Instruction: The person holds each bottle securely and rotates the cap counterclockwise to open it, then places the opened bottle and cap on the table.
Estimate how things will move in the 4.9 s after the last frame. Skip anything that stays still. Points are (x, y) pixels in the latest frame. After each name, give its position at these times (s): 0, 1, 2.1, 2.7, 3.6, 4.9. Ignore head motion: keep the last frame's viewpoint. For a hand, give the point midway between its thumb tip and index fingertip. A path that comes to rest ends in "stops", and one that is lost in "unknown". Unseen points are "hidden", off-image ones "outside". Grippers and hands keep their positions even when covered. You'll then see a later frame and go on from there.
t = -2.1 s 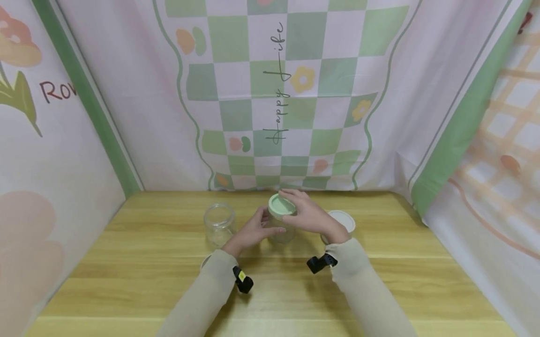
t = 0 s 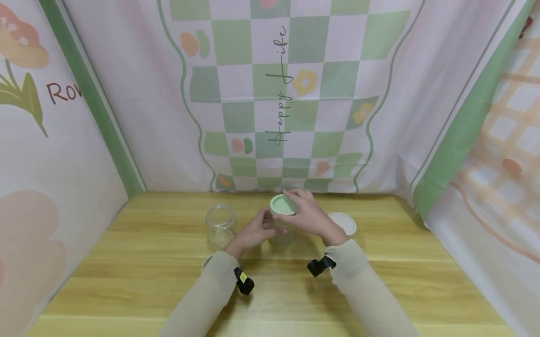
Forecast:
green jar lid: (284, 207) (285, 205) (292, 226) (294, 242) (291, 270) (288, 275)
right hand: (290, 203) (290, 202) (298, 224) (302, 240) (301, 267) (297, 272)

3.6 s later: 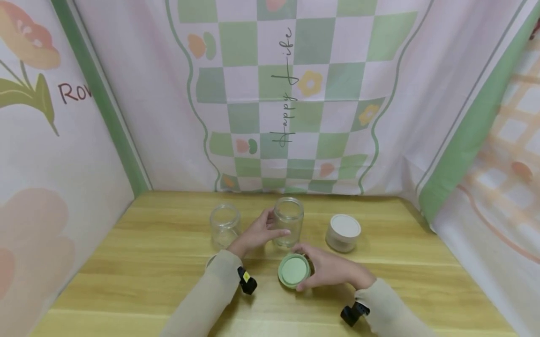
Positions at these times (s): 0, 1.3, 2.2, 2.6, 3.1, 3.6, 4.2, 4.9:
left hand: (294, 218) (292, 218) (292, 206) (308, 208) (334, 218) (347, 228) (346, 233) (349, 233)
right hand: (304, 268) (300, 272) (315, 232) (324, 226) (341, 223) (352, 222) stops

